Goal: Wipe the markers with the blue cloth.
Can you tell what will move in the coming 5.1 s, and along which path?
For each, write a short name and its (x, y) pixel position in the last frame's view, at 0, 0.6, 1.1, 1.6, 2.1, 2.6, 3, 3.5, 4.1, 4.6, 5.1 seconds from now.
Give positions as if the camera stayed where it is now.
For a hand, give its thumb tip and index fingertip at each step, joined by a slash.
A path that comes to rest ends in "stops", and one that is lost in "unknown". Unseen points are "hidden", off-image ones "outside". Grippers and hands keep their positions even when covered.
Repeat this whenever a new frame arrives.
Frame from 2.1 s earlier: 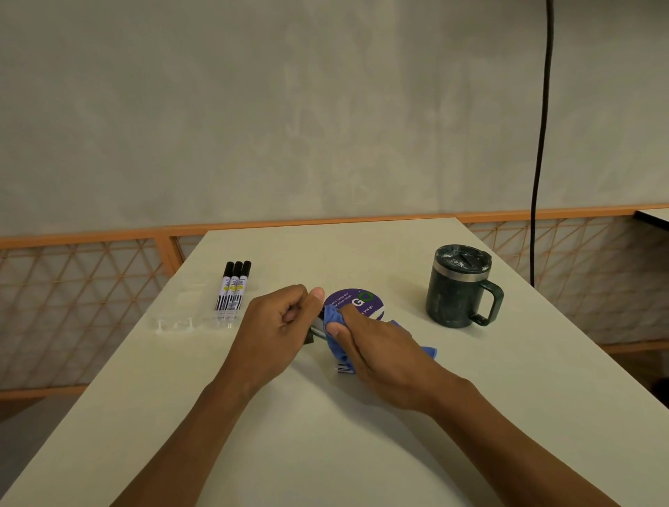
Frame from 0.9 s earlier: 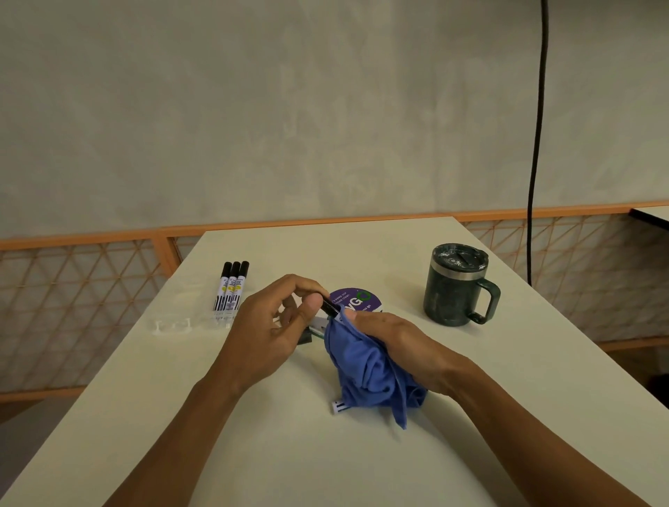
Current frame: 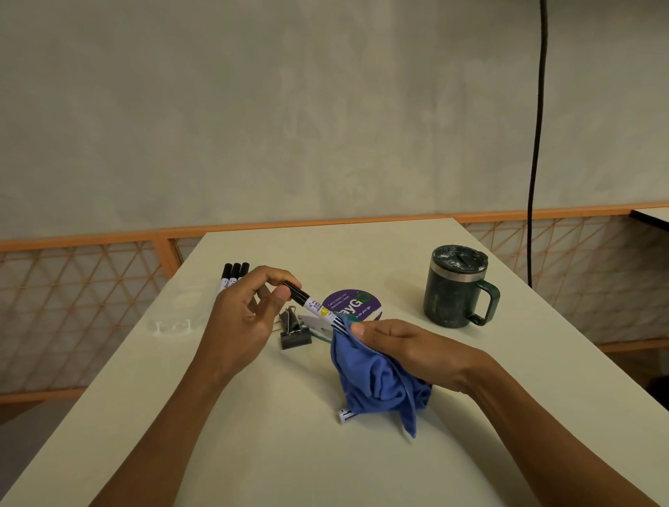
blue cloth: (377, 378) (365, 376) (359, 378) (388, 337) (379, 346) (382, 352) (379, 357) (378, 355) (375, 356) (376, 351) (374, 350)
black-capped white marker: (317, 308) (313, 293) (314, 291) (326, 300) (338, 314) (341, 329) (336, 334) (336, 322) (336, 323) (337, 320) (326, 308)
left hand: (283, 289)/(295, 287) (313, 285)/(322, 306) (309, 281)/(331, 289) (322, 289)/(337, 296) (337, 310)/(337, 315) (341, 317)/(359, 336) (349, 319)/(348, 327) (346, 326)/(332, 324) (348, 325)/(332, 321) (347, 325)/(333, 324) (325, 309)/(309, 312)
right hand: (355, 326)/(341, 346) (341, 330)/(358, 350) (344, 341)/(348, 353) (411, 280)/(393, 281) (377, 295)/(373, 274) (389, 291)/(380, 287) (371, 300)/(366, 289) (372, 297)/(368, 285) (365, 304)/(365, 289) (381, 284)/(369, 284) (383, 284)/(368, 286)

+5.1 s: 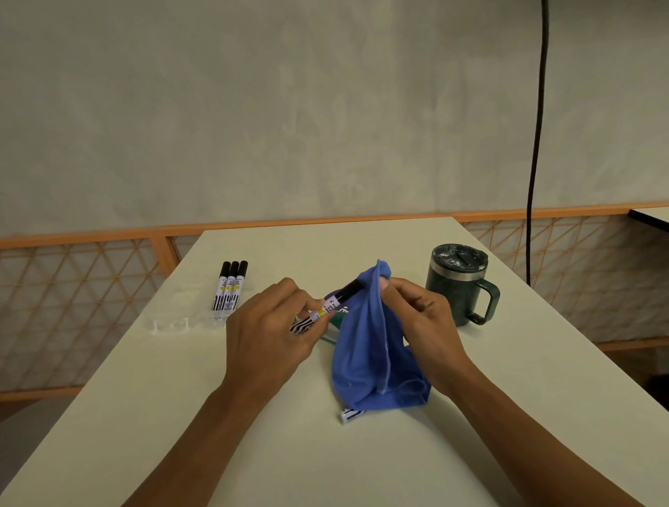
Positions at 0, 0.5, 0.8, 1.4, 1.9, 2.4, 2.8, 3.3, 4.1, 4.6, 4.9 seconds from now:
blue cloth: (374, 349) (376, 351) (375, 351) (374, 352) (375, 352) (375, 351) (375, 351) (390, 337) (424, 315) (426, 316) (431, 313)
black-capped white marker: (325, 307) (318, 300) (241, 258) (239, 277) (243, 284) stops
black-capped white marker: (351, 415) (351, 415) (351, 415) (351, 415) (351, 415) (351, 415) (351, 415) (351, 415) (378, 395) (370, 386) (333, 340)
left hand: (324, 308)/(308, 311) (321, 306)/(305, 305) (251, 254)/(239, 258) (248, 273)/(235, 276) (250, 282)/(236, 283) (251, 282)/(238, 284) (251, 281)/(239, 282) (244, 275)/(237, 280) (381, 403)/(343, 384) (358, 390)/(341, 382) (305, 345)/(298, 340)
right hand: (383, 283)/(368, 285) (379, 286)/(373, 285) (382, 287)/(378, 287) (379, 288)/(375, 288) (380, 289)/(375, 288) (381, 289)/(375, 288) (381, 288)/(376, 287) (417, 261)/(408, 256) (471, 248)/(453, 252) (476, 246)/(454, 250) (484, 244)/(461, 248)

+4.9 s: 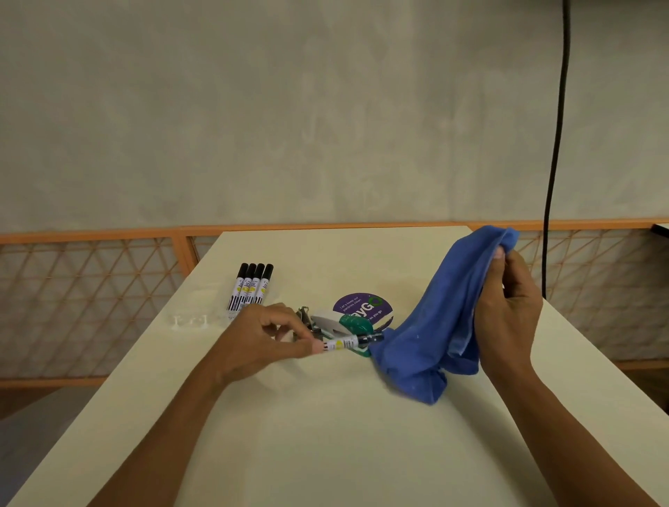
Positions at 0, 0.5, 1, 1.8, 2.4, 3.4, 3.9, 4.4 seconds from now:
blue cloth: (443, 320) (402, 338) (400, 345) stops
black-capped white marker: (346, 342) (351, 303) (357, 311) (352, 311) (349, 312) (352, 312) stops
left hand: (319, 345)/(313, 340) (322, 316)/(321, 314) (335, 320)/(337, 316) (341, 324)/(342, 317) (340, 322)/(339, 326) (345, 325)/(345, 321) (351, 331)/(344, 321) (347, 324)/(347, 323)
right hand: (498, 255)/(475, 257) (410, 282)/(392, 280) (393, 297)/(394, 287) (401, 292)/(395, 292) (390, 301)/(391, 288) (398, 290)/(394, 292) (393, 292)/(396, 290) (388, 294)/(394, 284)

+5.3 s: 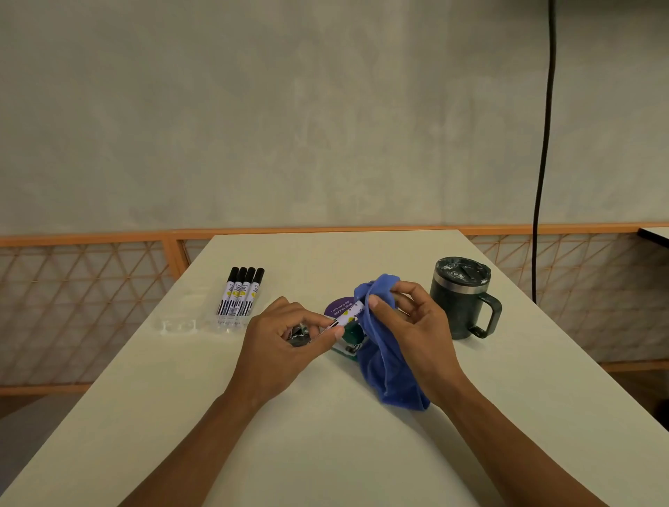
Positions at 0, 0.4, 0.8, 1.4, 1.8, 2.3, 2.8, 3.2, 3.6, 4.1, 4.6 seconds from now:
black-capped white marker: (344, 318) (345, 319) (345, 321) (344, 320) (346, 321) (348, 321) (353, 318) (357, 315) (358, 313) (356, 316) (352, 319)
right hand: (375, 299)/(380, 290) (381, 294)/(384, 294) (372, 301)/(381, 293) (374, 297)/(381, 294) (385, 291)/(384, 296) (386, 289)/(390, 299) (390, 288)/(392, 295) (380, 298)/(393, 287) (393, 287)/(395, 292) (396, 277)/(394, 291) (376, 297)/(382, 291)

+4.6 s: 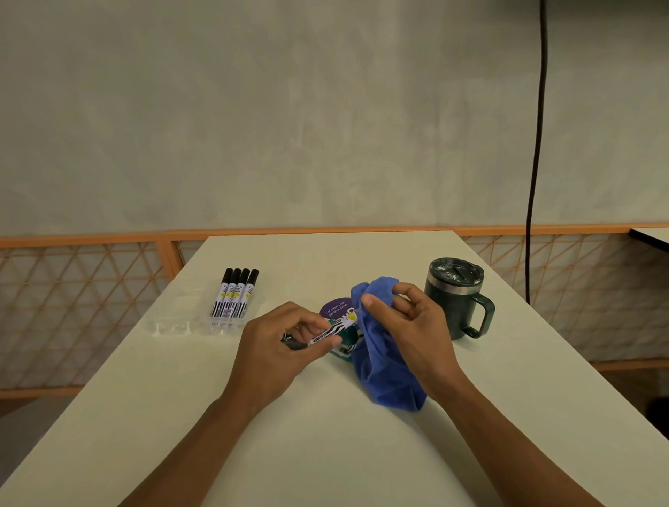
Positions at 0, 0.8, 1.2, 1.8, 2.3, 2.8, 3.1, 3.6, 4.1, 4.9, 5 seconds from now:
blue cloth: (382, 351) (379, 352) (374, 357) (374, 362) (364, 370) (369, 376) (369, 375) (371, 378) (369, 361) (357, 368) (357, 369)
black-capped white marker: (346, 320) (359, 303) (356, 299) (332, 325) (330, 325) (332, 325) (330, 325) (320, 319) (320, 282) (308, 297) (310, 297)
left hand: (337, 340)/(326, 326) (352, 344)/(337, 321) (298, 297)/(303, 313) (306, 302)/(303, 322) (319, 309)/(319, 318) (315, 312)/(321, 311) (304, 310)/(315, 310) (283, 299)/(291, 296) (292, 293)/(296, 286) (308, 301)/(316, 308) (308, 300)/(318, 308)
right hand: (370, 298)/(376, 292) (370, 291)/(361, 298) (363, 300)/(353, 320) (365, 299)/(359, 338) (337, 335)/(353, 347) (340, 332)/(349, 351) (340, 331)/(342, 350) (345, 330)/(357, 352) (357, 311)/(355, 329) (336, 344)/(343, 358) (335, 345)/(345, 360)

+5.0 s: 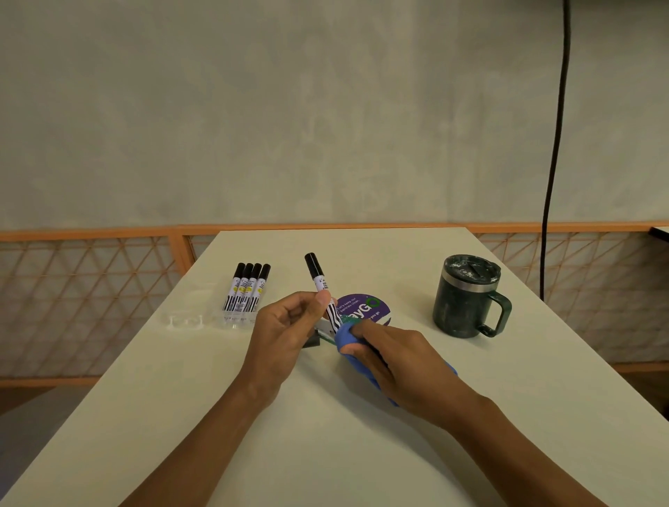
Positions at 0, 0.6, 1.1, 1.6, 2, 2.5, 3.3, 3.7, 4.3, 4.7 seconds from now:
blue cloth: (371, 366) (372, 358) (400, 346) (401, 345) (398, 352) (402, 344) (408, 342) (404, 348) stops
black-capped white marker: (324, 293) (318, 291) (350, 322) (357, 311) (353, 324) (348, 313) (342, 304) (246, 256) (259, 279) (263, 285)
left hand: (321, 296)/(331, 304) (315, 297)/(326, 306) (349, 320)/(349, 325) (349, 321)/(346, 324) (361, 328)/(346, 321) (349, 318)/(335, 310) (343, 311)/(328, 305) (245, 258)/(239, 263) (261, 276)/(251, 280) (265, 286)/(254, 287)
right hand: (349, 341)/(360, 357) (352, 343)/(355, 352) (409, 288)/(393, 289) (411, 292)/(397, 285) (387, 302)/(387, 291) (423, 278)/(404, 281) (426, 274)/(421, 284) (414, 285)/(410, 293) (412, 286)/(411, 288) (412, 286)/(414, 287)

